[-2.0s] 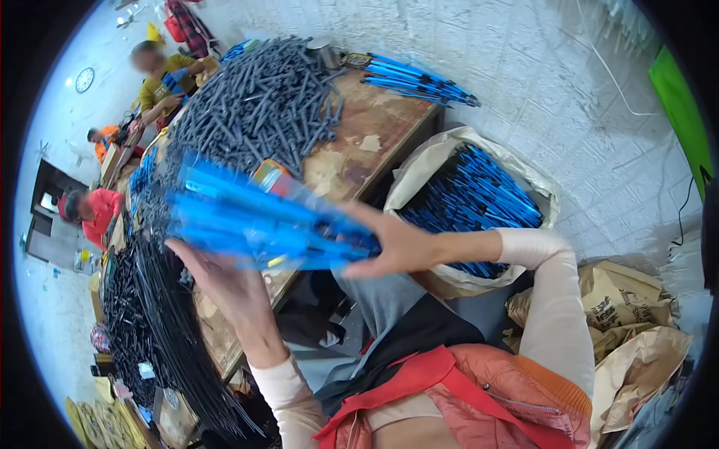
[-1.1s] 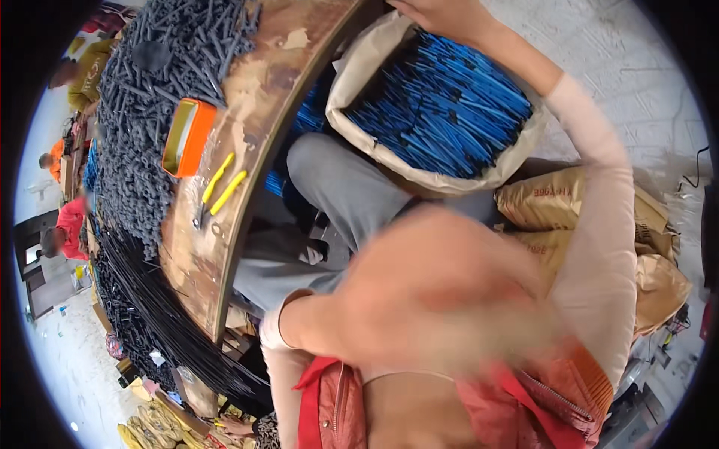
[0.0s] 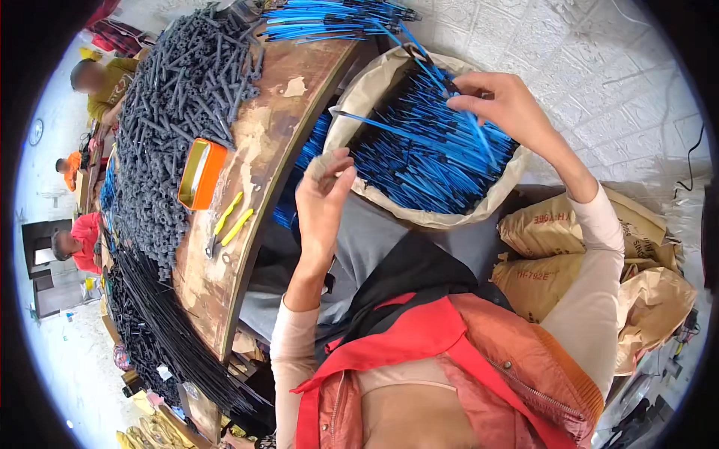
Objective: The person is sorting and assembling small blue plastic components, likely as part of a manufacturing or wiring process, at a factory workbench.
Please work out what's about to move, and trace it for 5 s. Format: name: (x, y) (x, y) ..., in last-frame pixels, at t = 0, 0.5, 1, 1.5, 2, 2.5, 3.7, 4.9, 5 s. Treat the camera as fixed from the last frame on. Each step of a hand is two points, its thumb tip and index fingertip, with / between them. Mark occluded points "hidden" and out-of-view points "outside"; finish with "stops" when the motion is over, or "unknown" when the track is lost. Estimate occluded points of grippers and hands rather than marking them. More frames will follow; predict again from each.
bunch of blue ribs with black tips: (458, 103) (373, 208) (369, 226) (355, 196) (376, 199) (374, 199) (358, 219) (381, 216) (381, 215)
left hand: (352, 171)/(345, 151) (353, 182)/(351, 171) (369, 202)/(376, 191) (341, 160)/(346, 149) (371, 151)/(385, 145) (371, 173)/(368, 167) (359, 197)/(360, 190) (371, 186)/(373, 176) (378, 188)/(381, 178)
right hand: (455, 103)/(455, 94) (389, 222)/(395, 209) (470, 113)/(464, 104) (485, 69)/(481, 59) (553, 104)/(543, 89) (401, 205)/(404, 196) (443, 101)/(445, 93) (438, 133)/(438, 127) (444, 130)/(443, 123)

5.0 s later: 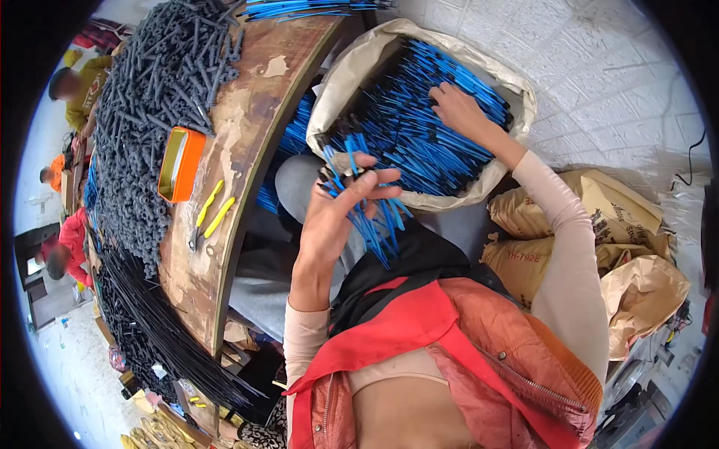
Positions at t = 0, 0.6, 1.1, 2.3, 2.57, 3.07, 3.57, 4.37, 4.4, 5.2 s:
bunch of blue ribs with black tips: (365, 204) (356, 176) (323, 206) (340, 172) (323, 187) (338, 182) (343, 177) (331, 194) (330, 190) (313, 182)
left hand: (360, 175)/(363, 164) (348, 134)/(345, 125) (320, 190)/(320, 177) (347, 141)/(344, 124) (301, 146)/(310, 138) (329, 150)/(337, 143) (338, 146)/(336, 137) (322, 174)/(324, 161) (315, 170)/(318, 156) (283, 156)/(278, 143)
right hand: (429, 110)/(427, 102) (399, 101)/(397, 90) (430, 115)/(432, 108) (413, 125)/(392, 112) (431, 93)/(410, 93) (412, 96)/(398, 97) (374, 161)/(363, 154) (442, 93)/(445, 92) (442, 93)/(443, 93) (409, 111)/(411, 102)

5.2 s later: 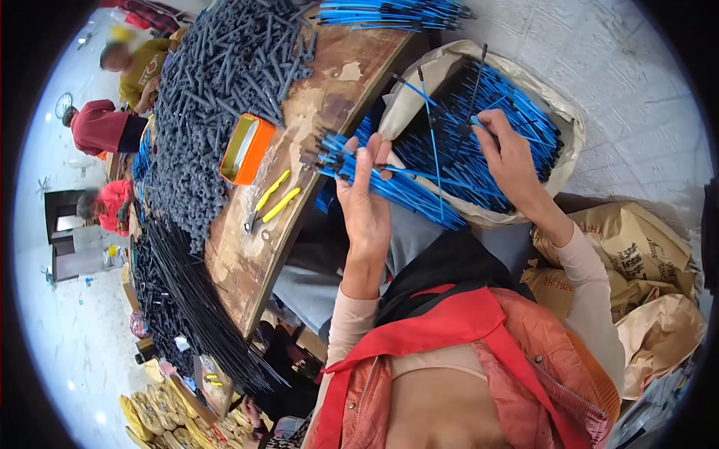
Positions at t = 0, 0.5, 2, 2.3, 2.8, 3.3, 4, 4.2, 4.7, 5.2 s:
bunch of blue ribs with black tips: (384, 182) (408, 177) (264, 270) (274, 302) (278, 297) (270, 271) (282, 270) (304, 280) (289, 291) (324, 299)
thin metal wire: hidden hidden hidden hidden hidden hidden (228, 137) (283, 245) (289, 270) (289, 277)
left hand: (361, 154)/(354, 141) (413, 161)/(404, 140) (263, 260)/(254, 243) (259, 290)/(258, 277) (268, 291)/(260, 285) (278, 271)/(262, 253) (282, 262)/(276, 249) (301, 268)/(298, 255) (255, 288)/(277, 255) (317, 285)/(317, 271)
right hand: (477, 130)/(480, 122) (458, 163)/(460, 154) (534, 94)/(525, 69) (367, 140)/(355, 148) (291, 280)/(275, 269) (251, 164)/(247, 160) (249, 150)/(250, 145) (289, 235)/(283, 233) (307, 271)/(301, 268) (310, 266)/(286, 272)

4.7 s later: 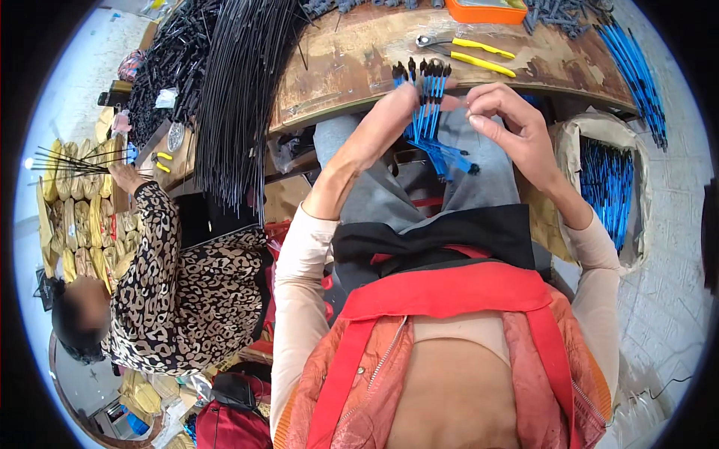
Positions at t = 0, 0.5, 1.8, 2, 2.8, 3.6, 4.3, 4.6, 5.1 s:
bunch of blue ribs with black tips: (427, 121) (413, 164) (376, 157) (372, 154) (361, 147) (356, 94) (344, 89) (338, 88) (338, 86)
thin metal wire: (458, 107) (420, 111) (364, 98) (360, 96) (323, 85) (365, 70) (337, 59) (331, 57) (331, 56)
left hand: (407, 81)/(450, 84) (424, 146)/(430, 136) (388, 136)/(399, 128) (388, 135)/(399, 126) (376, 128)/(385, 120) (368, 75)/(375, 66) (351, 68)/(360, 58) stops
right hand: (477, 126)/(475, 118) (454, 125)/(431, 105) (389, 101)/(375, 88) (392, 97)/(372, 85) (356, 82)/(327, 62) outside (377, 30)/(343, 17) (375, 32)/(340, 17) (371, 22)/(336, 9)

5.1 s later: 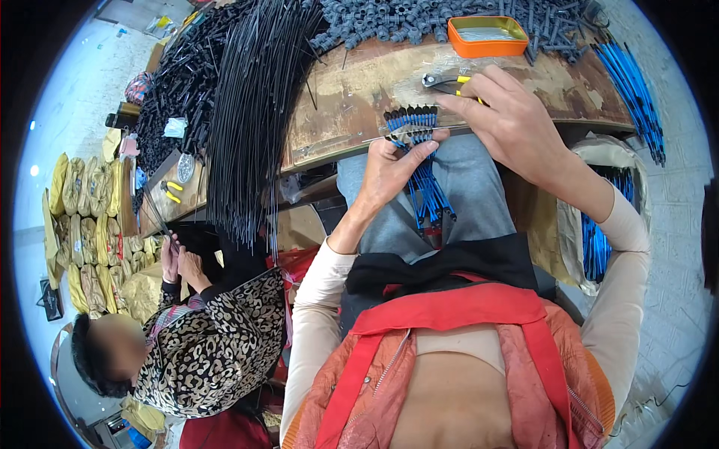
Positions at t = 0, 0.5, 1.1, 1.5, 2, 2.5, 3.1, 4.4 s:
thin metal wire: (413, 131) (396, 128) (397, 122) (399, 124) (399, 121) (407, 124) (407, 121) (413, 127)
right hand: (474, 117)/(442, 96) (464, 112)/(442, 95) (456, 111)/(437, 96) (460, 111)/(439, 93) (463, 118)/(432, 93) (466, 113)/(434, 93) (488, 110)/(461, 85) (493, 114)/(472, 96)

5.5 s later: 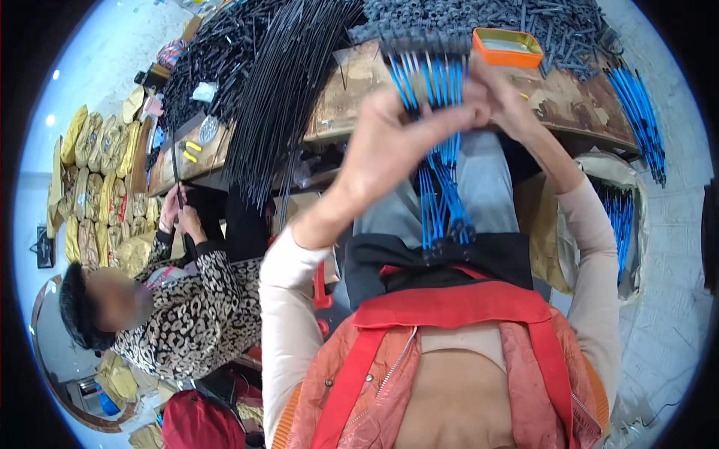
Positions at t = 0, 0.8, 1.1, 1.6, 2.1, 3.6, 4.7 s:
bunch of blue ribs with black tips: (438, 152) (420, 185) (438, 184) (440, 187) (418, 144) (421, 157) (426, 159)
thin metal wire: hidden (423, 189) (455, 185) (466, 208) (411, 104) (415, 151) (424, 153)
thin metal wire: (433, 45) (436, 155) (470, 145) (479, 170) (412, 90) (422, 138) (425, 141)
left hand: (459, 115)/(465, 97) (428, 189)/(439, 172) (445, 180)/(456, 163) (445, 191)/(459, 174) (435, 128)/(442, 118) (427, 147)/(436, 115) (426, 151)/(436, 113)
right hand: (477, 67)/(444, 66) (441, 121)/(398, 146) (466, 126)/(418, 144) (454, 119)/(407, 144) (437, 124)/(430, 108) (504, 45)/(504, 42) (457, 98)/(440, 86)

